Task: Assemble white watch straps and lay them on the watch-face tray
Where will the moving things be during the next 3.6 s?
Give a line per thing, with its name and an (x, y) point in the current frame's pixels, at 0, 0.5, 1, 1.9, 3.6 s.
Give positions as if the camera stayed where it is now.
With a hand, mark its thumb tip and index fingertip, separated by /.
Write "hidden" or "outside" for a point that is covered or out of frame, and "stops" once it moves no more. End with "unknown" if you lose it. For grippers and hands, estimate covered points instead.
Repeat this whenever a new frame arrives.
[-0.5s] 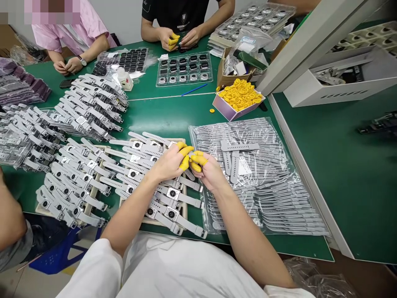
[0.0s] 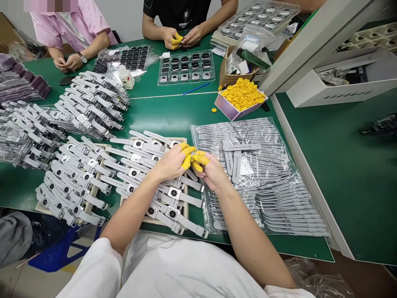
white-strapped smartwatch: (191, 155) (184, 147) (145, 175) (130, 207) hidden
left hand: (189, 159)/(197, 152) (179, 149)/(188, 129) (122, 175)/(136, 174) (116, 200)/(117, 201) unknown
right hand: (191, 155)/(196, 161) (192, 155)/(192, 158) (177, 175)/(177, 172) (186, 165)/(184, 164) (209, 149)/(207, 149)

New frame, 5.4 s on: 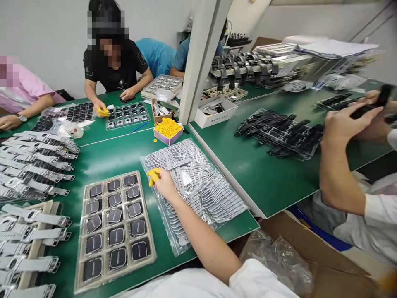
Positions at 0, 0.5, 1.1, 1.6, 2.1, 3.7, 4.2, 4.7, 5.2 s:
beige tray of white-strapped watches: hidden hidden (14, 269) outside (3, 280) (14, 273) (2, 279) stops
right hand: (148, 173)/(147, 176) (146, 174)/(146, 178) (147, 184)/(147, 182) (56, 205)/(64, 202) (49, 199)/(63, 192) (62, 210)/(77, 203) (81, 208)/(81, 192) (175, 171)/(175, 161) (180, 166)/(179, 165)

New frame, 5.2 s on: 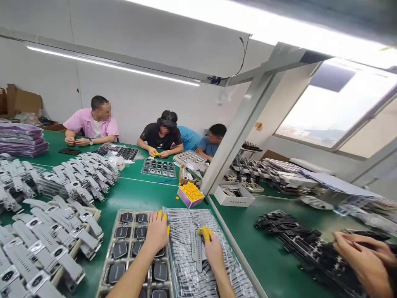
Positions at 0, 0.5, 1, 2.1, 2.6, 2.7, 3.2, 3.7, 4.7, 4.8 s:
square smartwatch body: hidden hidden hidden (159, 221) (169, 220) (169, 221) stops
white watch strap: (199, 248) (186, 239) (173, 231) (177, 228) (174, 234) (175, 234) (174, 236) (175, 235) hidden hidden
left hand: (165, 229)/(164, 219) (166, 231)/(164, 221) (157, 225)/(158, 220) (155, 225)/(160, 225) unknown
right hand: (202, 230)/(199, 231) (170, 219)/(171, 214) (170, 222)/(172, 218) (175, 218)/(174, 220) (171, 222)/(170, 226) (171, 223)/(170, 228) (173, 222)/(172, 228) (175, 222)/(176, 229) stops

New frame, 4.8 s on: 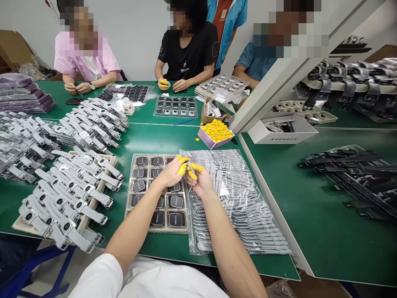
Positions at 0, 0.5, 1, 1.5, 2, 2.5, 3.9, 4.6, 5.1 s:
square smartwatch body: (187, 164) (185, 167) (184, 163) (153, 148) (183, 163) (184, 164) (186, 169) (184, 168) (184, 171)
white watch strap: hidden hidden hidden (169, 164) hidden hidden hidden (185, 185) (187, 187)
left hand: (184, 165)/(191, 160) (183, 171)/(188, 167) (186, 165)/(189, 159) (159, 144)/(156, 147) (180, 167)/(190, 160) (182, 166)/(191, 161) (183, 169)/(189, 167) (182, 168)/(189, 165) (183, 175)/(186, 171)
right hand: (190, 164)/(191, 171) (187, 167)/(191, 173) (189, 162)/(190, 169) (177, 168)/(177, 177) (181, 167)/(185, 171) (186, 165)/(188, 170) (185, 168)/(189, 172) (186, 167)/(190, 172) (185, 173)/(188, 174)

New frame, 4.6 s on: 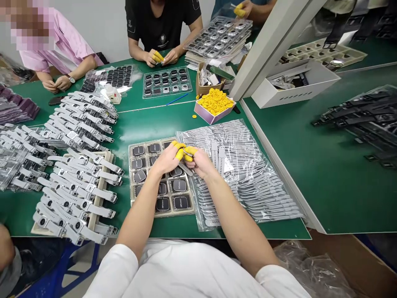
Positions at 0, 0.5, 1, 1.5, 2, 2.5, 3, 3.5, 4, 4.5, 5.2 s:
square smartwatch body: (182, 151) (183, 155) (183, 152) (170, 139) (169, 141) stops
square smartwatch body: (138, 151) (138, 151) (138, 151) hidden hidden hidden (160, 134) (177, 147) (176, 149) (181, 152) (171, 145)
white watch strap: (185, 169) (188, 171) (185, 174) (184, 146) (182, 145) (184, 144) (184, 144) hidden hidden hidden hidden
left hand: (180, 152)/(187, 148) (182, 159)/(185, 154) (181, 155)/(188, 149) (163, 142)/(165, 135) (155, 138)/(156, 137) (153, 149)/(155, 147) (169, 130)/(163, 130) (173, 153)/(182, 142) (175, 153)/(185, 144) (181, 155)/(188, 151) (178, 146)/(175, 145)
right hand: (183, 150)/(189, 154) (183, 157)/(187, 157) (183, 154)/(188, 155) (187, 150)/(187, 154) (186, 144)/(184, 143) (210, 143)/(217, 141) (205, 136)/(205, 134) (178, 145)/(178, 151) (180, 147)/(182, 153) (182, 151)/(187, 157) (179, 150)/(179, 159)

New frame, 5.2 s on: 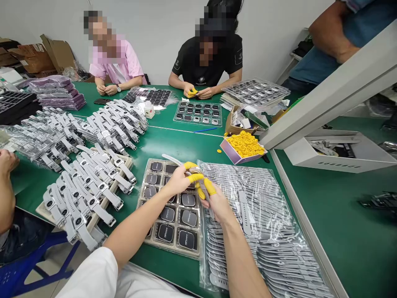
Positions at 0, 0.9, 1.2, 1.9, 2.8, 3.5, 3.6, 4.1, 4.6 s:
square smartwatch body: (195, 171) (199, 179) (197, 174) (202, 179) (201, 183) (201, 179) (200, 178) (178, 165) (172, 167)
white watch strap: (205, 195) (198, 202) (197, 195) (200, 200) (195, 203) (192, 203) (192, 203) (190, 175) (186, 173)
left hand: (202, 174)/(197, 171) (194, 182)/(210, 177) (196, 176)/(205, 170) (199, 181)/(210, 176) (198, 183)/(209, 180) (201, 182)/(209, 178) (200, 181)/(207, 173) (166, 163)/(171, 163) (159, 160)/(160, 156)
right hand: (202, 179)/(198, 187) (199, 183)/(200, 189) (204, 180)/(205, 186) (203, 180)/(205, 188) (203, 182)/(206, 189) (204, 180)/(205, 186) (205, 178)/(205, 185) (196, 183)/(195, 183) (245, 190)/(253, 191)

